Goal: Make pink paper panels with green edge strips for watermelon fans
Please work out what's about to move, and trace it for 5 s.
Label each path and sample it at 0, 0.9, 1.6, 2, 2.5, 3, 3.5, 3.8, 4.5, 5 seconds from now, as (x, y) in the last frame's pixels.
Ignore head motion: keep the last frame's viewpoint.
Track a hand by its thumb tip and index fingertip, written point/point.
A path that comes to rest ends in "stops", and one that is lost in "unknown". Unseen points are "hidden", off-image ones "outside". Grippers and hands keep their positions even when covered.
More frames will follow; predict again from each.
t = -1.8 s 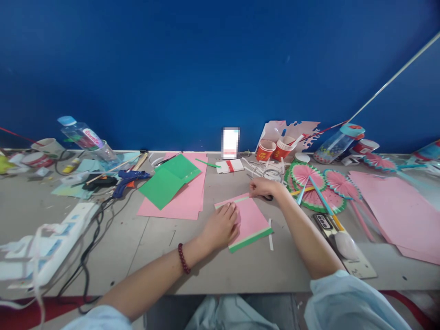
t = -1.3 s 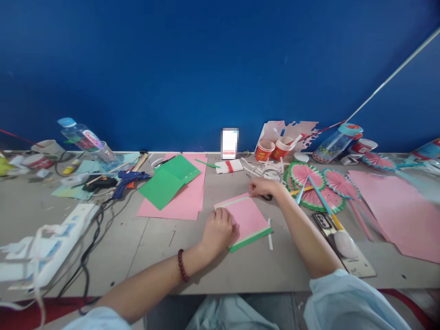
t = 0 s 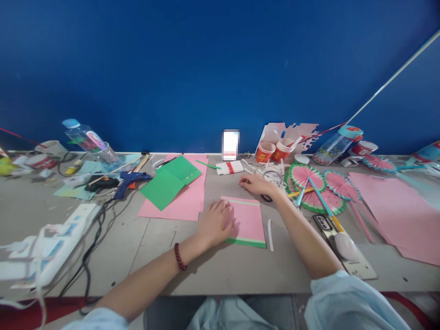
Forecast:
thin white tape roll: (272, 176) (272, 176) (272, 176) (272, 176) (272, 176) (271, 178) (268, 172) (265, 167) (242, 201) (244, 199)
left hand: (232, 220)/(234, 209) (238, 227)/(235, 208) (236, 230)/(236, 219) (238, 230)/(237, 217) (237, 229)/(236, 219) (227, 219)/(233, 217) (228, 217)/(232, 216) (231, 215)/(236, 212) (230, 216)/(234, 215) (230, 217)/(234, 216)
right hand: (242, 184)/(239, 185) (221, 168)/(221, 169) (223, 167)/(221, 169) (261, 167)/(257, 166) (291, 182)/(287, 183) (266, 180)/(267, 183) (277, 170)/(277, 172) (275, 174)/(273, 176) (255, 190)/(252, 180) (245, 192)/(243, 193)

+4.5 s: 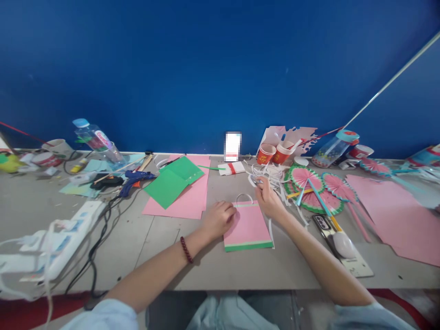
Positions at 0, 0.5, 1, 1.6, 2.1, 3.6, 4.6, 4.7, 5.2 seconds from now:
left hand: (232, 214)/(236, 214) (232, 216)/(236, 215) (233, 216)/(235, 216) (234, 211)/(235, 198) (237, 216)/(241, 203) (233, 211)/(236, 204) (234, 210)/(235, 209) stops
right hand: (256, 189)/(253, 180) (246, 192)/(244, 193) (274, 172)/(270, 168) (242, 205)/(244, 180) (238, 210)/(238, 190) (237, 216)/(242, 191) stops

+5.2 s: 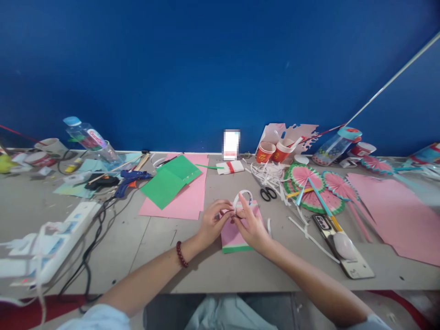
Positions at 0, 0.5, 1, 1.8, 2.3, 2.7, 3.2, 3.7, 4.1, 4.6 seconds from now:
pink paper panel with green edge: (240, 230) (240, 230) (240, 230) (240, 230) (240, 230) (240, 230) (240, 230) (240, 230) (240, 226) (234, 216)
thin white tape roll: (245, 201) (248, 199) (255, 203) (247, 204) (255, 179) (238, 182) stops
short piece of white tape: hidden (236, 208) (236, 197) (231, 202) (242, 216) (234, 202) (230, 205) (244, 186) (251, 190) (253, 191)
left hand: (232, 212)/(232, 211) (229, 216)/(234, 216) (227, 195)/(225, 197) (219, 205)/(220, 207) (228, 226)/(234, 227) (222, 206)/(222, 206) (223, 206)/(225, 206) (232, 223)/(240, 210) (243, 242)/(244, 234) (239, 232)/(240, 222)
right hand: (236, 218)/(238, 193) (243, 207)/(242, 197) (247, 199)/(244, 201) (241, 201)/(240, 204) (255, 183)/(254, 186) (237, 188)/(235, 188) (235, 204)/(234, 206) (247, 191)/(245, 190) (251, 194)/(250, 189) (253, 197)/(254, 187)

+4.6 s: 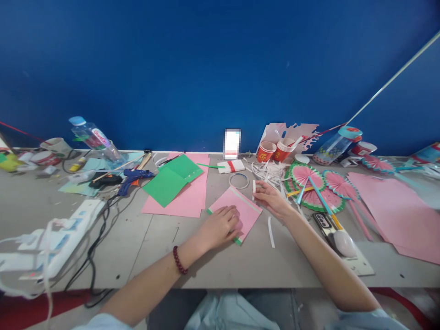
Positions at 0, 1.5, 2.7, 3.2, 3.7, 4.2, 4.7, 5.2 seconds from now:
pink paper panel with green edge: (235, 214) (227, 201) stops
short piece of white tape: (254, 190) (247, 213) stops
left hand: (240, 230)/(242, 220) (236, 229)/(245, 226) (242, 237)/(248, 226) (242, 236)/(248, 226) (241, 235)/(249, 226) (241, 236)/(250, 224) (241, 235)/(250, 224) (240, 236)/(248, 226)
right hand: (254, 195)/(255, 185) (244, 213)/(249, 213) (246, 210)/(248, 212) (246, 208)/(248, 212) (246, 208)/(248, 212) (247, 209)/(248, 212) (249, 205)/(249, 204) (245, 204)/(249, 205)

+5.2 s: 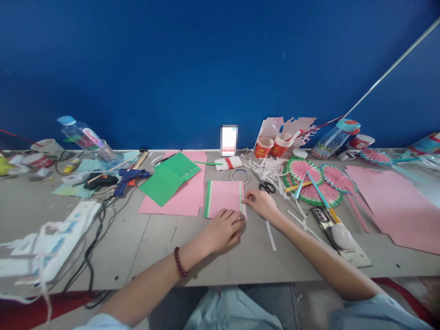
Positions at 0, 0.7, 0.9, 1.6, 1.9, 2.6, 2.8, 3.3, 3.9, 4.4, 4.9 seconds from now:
pink paper panel with green edge: (225, 200) (222, 199) (222, 199) (227, 193) (224, 193) (217, 194) stops
short piece of white tape: (244, 209) (240, 208) (242, 208) (240, 205) (236, 206) (235, 200) (235, 200) (234, 201) (234, 201) (232, 202) (230, 202)
left hand: (238, 233)/(246, 223) (235, 221)/(240, 218) (236, 224)/(244, 218) (239, 215)/(240, 219) (233, 208)/(233, 217) (235, 211)/(233, 218) (234, 211)/(233, 217) (231, 213)/(233, 218) (232, 214)/(234, 218) (230, 209)/(229, 214) (228, 209)/(229, 215)
right hand: (243, 201)/(247, 202) (241, 201)/(242, 196) (239, 204)/(239, 195) (242, 198)/(243, 197) (239, 203)/(238, 203) (238, 210)/(232, 210) (238, 210)/(232, 209) (238, 211)/(231, 211) (239, 211)/(233, 212) (241, 212)/(229, 210) (238, 211)/(229, 209)

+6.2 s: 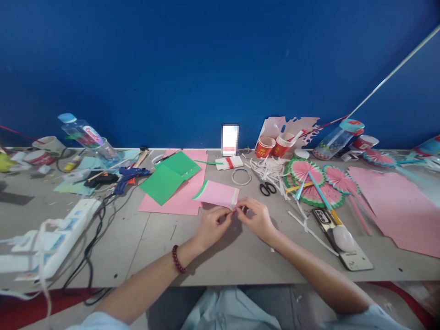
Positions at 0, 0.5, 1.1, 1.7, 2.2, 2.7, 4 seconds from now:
pink paper panel with green edge: (217, 194) (230, 192) (220, 196) (216, 200) stops
thin white tape roll: (241, 176) (241, 176) (241, 176) (241, 176) (242, 178) (236, 185) (228, 193)
left hand: (231, 213)/(234, 217) (229, 214)/(229, 221) (201, 202)/(200, 216) (196, 196)/(199, 211) (207, 199)/(208, 212) (218, 202)/(220, 193) (222, 208)/(225, 208)
right hand: (240, 209)/(236, 211) (279, 175)/(279, 178) (270, 185)/(266, 185) (262, 182)/(259, 186) (250, 185)/(248, 183) (240, 192)/(239, 195) (235, 203)/(232, 204)

